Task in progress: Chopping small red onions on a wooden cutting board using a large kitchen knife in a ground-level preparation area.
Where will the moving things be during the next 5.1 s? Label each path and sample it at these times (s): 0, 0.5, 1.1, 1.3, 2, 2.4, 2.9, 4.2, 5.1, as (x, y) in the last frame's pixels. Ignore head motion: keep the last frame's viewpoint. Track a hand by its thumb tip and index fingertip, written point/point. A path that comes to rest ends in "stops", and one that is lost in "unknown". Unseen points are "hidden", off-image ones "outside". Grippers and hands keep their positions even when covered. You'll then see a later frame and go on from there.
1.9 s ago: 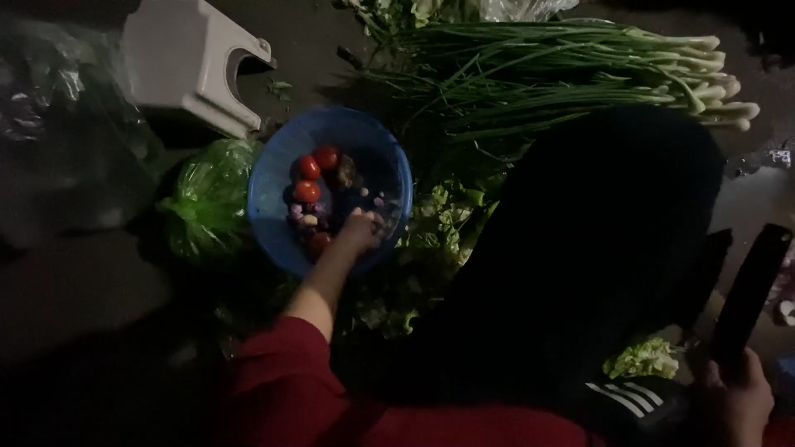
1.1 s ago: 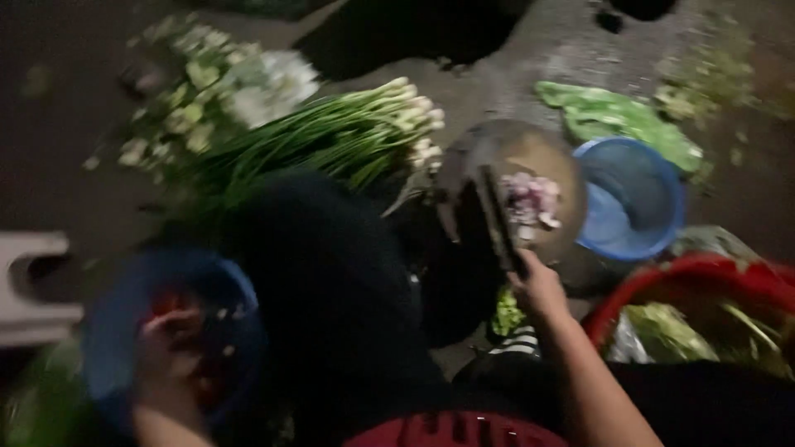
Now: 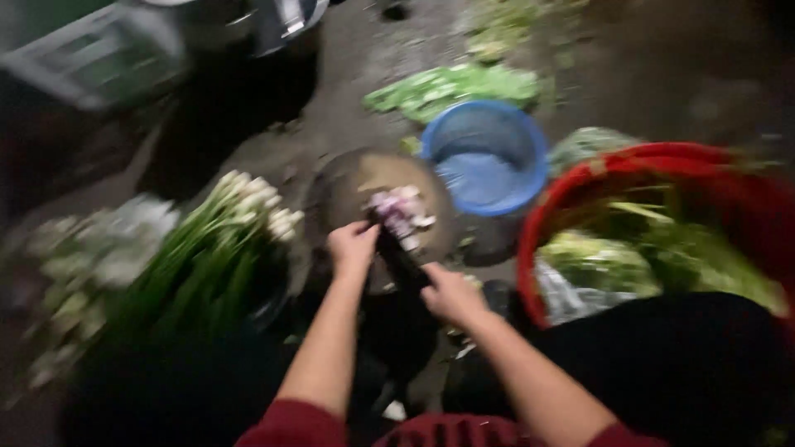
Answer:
left hand: (372, 225)/(367, 221) (373, 243)/(374, 231) (368, 236)/(365, 231) (370, 243)/(375, 237) (366, 241)/(362, 233) (361, 236)/(367, 240) (368, 245)/(372, 241) (368, 229)/(368, 228) (366, 234)/(368, 235)
right hand: (427, 291)/(424, 274) (420, 297)/(419, 277) (423, 307)/(419, 280) (419, 299)/(417, 276) (416, 300)/(418, 286) (420, 301)/(420, 290) (414, 301)/(419, 288) (425, 300)/(425, 285) (423, 303)/(425, 287)

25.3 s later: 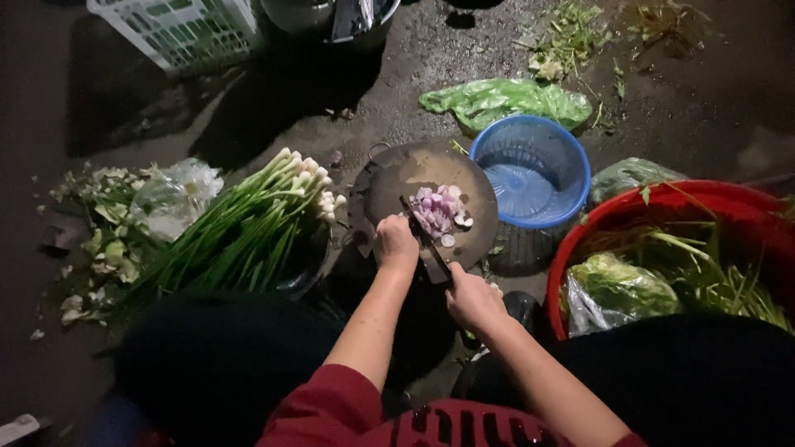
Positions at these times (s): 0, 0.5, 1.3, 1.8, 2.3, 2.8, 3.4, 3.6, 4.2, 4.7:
large kitchen knife: (426, 238) (427, 241) (425, 239) (427, 239) (429, 238) (444, 242) (457, 224) (460, 223) (468, 220) (468, 220)
left hand: (402, 225)/(407, 230) (404, 226)/(409, 231) (401, 228)/(408, 234) (400, 228)/(407, 233) (401, 224)/(400, 228) (369, 184)/(348, 158) outside outside outside outside
right hand: (447, 291)/(450, 278) (447, 294)/(451, 278) (448, 291)/(448, 277) (448, 292)/(451, 280) (449, 291)/(452, 280) (469, 282)/(470, 259) (480, 270)/(487, 253) (483, 271)/(494, 254) (492, 267)/(498, 247) (491, 269)/(499, 250)

